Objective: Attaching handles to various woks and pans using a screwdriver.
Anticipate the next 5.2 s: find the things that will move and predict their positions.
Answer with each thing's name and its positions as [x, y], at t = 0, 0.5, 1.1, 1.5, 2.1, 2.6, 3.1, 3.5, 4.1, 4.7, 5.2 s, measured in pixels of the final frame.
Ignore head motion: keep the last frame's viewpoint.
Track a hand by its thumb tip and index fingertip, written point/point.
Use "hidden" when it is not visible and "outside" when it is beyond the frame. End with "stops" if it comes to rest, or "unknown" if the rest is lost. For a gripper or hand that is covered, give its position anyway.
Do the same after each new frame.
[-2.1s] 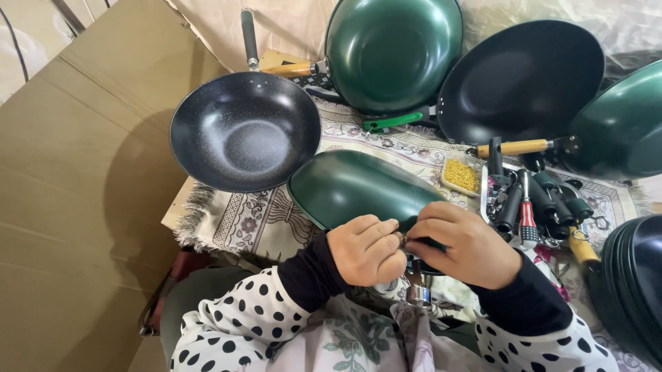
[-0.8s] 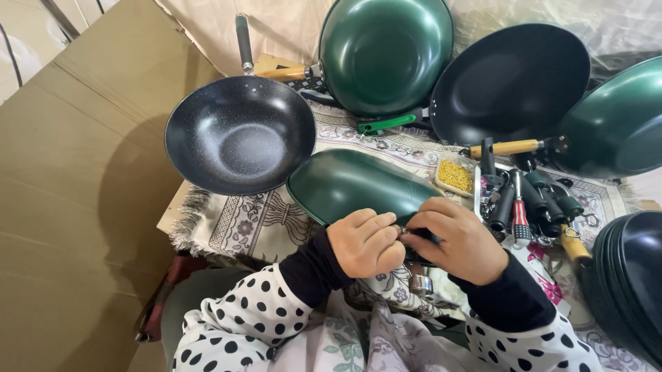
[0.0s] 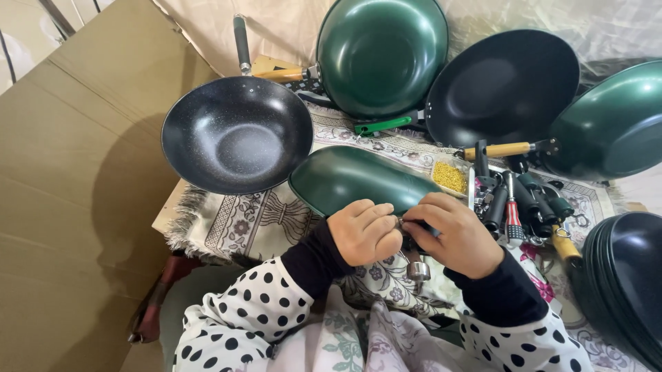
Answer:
dark green wok without a grip: [362, 184] [364, 182] [364, 180] [364, 181] [366, 181] [365, 180] [371, 181] [374, 182] [377, 186] stops

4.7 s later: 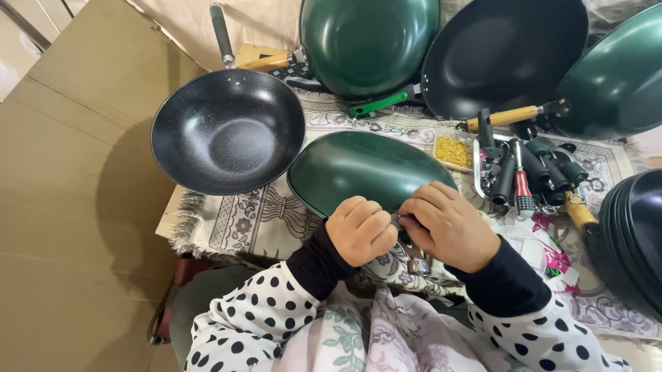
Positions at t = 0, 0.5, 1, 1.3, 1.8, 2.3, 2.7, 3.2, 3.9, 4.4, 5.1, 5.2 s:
dark green wok without a grip: [369, 176] [371, 176] [370, 175] [373, 175] [380, 178] [392, 180] [393, 178] [404, 181] [406, 182] [401, 182] stops
silver metal handle bracket: [412, 246] [413, 246] [412, 248] [415, 247] [416, 238] [409, 244] [416, 242] [425, 242] [430, 248] stops
left hand: [393, 228]/[386, 233] [394, 229]/[390, 232] [398, 227]/[392, 227] [398, 223]/[391, 227] [391, 216]/[397, 220] [398, 221]/[400, 227] [403, 220]/[409, 223] [410, 223]/[421, 217] [413, 229]/[426, 220] stops
right hand: [402, 217]/[402, 213] [414, 216]/[405, 214] [402, 220]/[403, 215] [407, 215]/[403, 211] [415, 266]/[414, 243] [414, 262]/[404, 247] [424, 262]/[412, 244] [526, 234]/[529, 227] [499, 258]/[495, 256] [497, 254]/[495, 251] [504, 250]/[503, 254] [505, 251]/[504, 254]

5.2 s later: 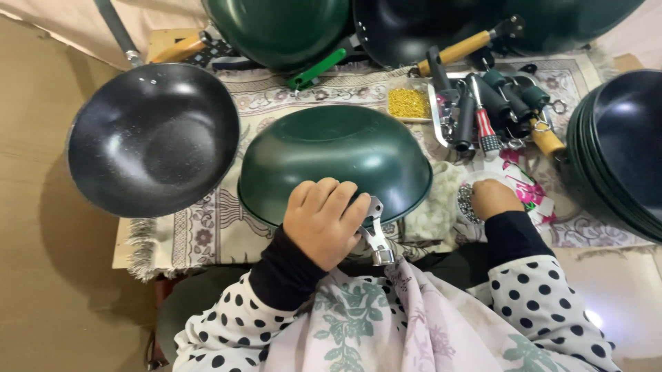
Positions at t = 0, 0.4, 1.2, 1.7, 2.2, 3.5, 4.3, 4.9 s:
silver metal handle bracket: [378, 230] [375, 224] [370, 220] [362, 218] [379, 213] stops
left hand: [357, 213]/[368, 196] [354, 212]/[362, 192] [356, 208]/[351, 197] [344, 204]/[335, 206] [351, 211]/[351, 201] [348, 213]/[351, 204] stops
right hand: [479, 193]/[479, 196] [476, 195]/[482, 197] [457, 190]/[458, 182] [362, 225]/[365, 209] [358, 209]/[362, 193] [401, 274]/[402, 268] [392, 258]/[393, 251] [398, 237]/[398, 234]

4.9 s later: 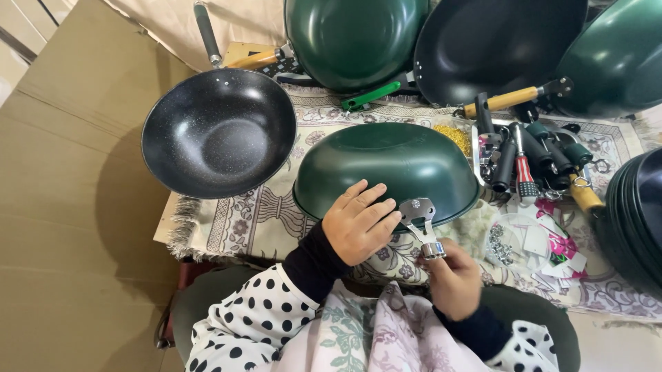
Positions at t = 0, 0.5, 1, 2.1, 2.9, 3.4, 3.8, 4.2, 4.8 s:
dark green wok without a grip: [385, 174] [386, 174] [386, 173] [384, 172] [382, 174] [371, 170] [371, 170] [365, 169] [354, 167]
silver metal handle bracket: [423, 226] [424, 228] [425, 226] [422, 223] [416, 224] [396, 217] [397, 219] stops
left hand: [394, 223]/[398, 216] [400, 230]/[399, 217] [399, 230]/[399, 217] [397, 229]/[398, 213] [392, 223]/[393, 211] [373, 209]/[376, 203] [375, 205]/[377, 202] [381, 207]/[382, 204] [380, 208]/[380, 202]
right hand: [429, 256]/[429, 254] [404, 227]/[406, 232] [412, 224]/[406, 230] [410, 226]/[407, 234] [406, 230]/[402, 240] [372, 236]/[361, 243] [379, 254]/[375, 253] [432, 218]/[426, 210] [396, 196]/[395, 197]

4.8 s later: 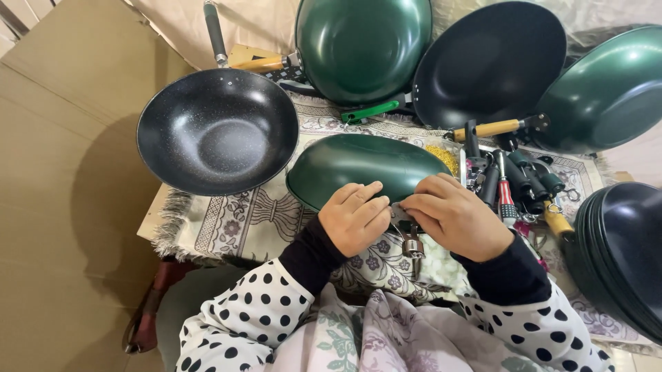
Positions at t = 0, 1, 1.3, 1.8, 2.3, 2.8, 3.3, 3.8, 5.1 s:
dark green wok without a grip: [368, 176] [371, 175] [376, 175] [391, 172] [413, 169] [416, 163] [415, 156] [402, 159] [363, 157]
silver metal handle bracket: [408, 234] [409, 235] [411, 236] [410, 217] [422, 213] [426, 207] [435, 202] [433, 200] [421, 218]
left hand: [391, 217]/[391, 211] [394, 218]/[393, 212] [397, 219]/[395, 214] [393, 206]/[392, 203] [405, 198]/[403, 193] [406, 189]/[406, 188] [417, 184]/[411, 188] [412, 180]/[406, 186] [410, 200]/[404, 195]
right hand: [408, 206]/[406, 208] [407, 209]/[407, 208] [409, 211]/[411, 210] [463, 219]/[467, 199] [502, 251]/[501, 244] [482, 255]/[483, 247] [485, 255]/[485, 256] [490, 253]/[489, 253] [411, 198]/[414, 199]

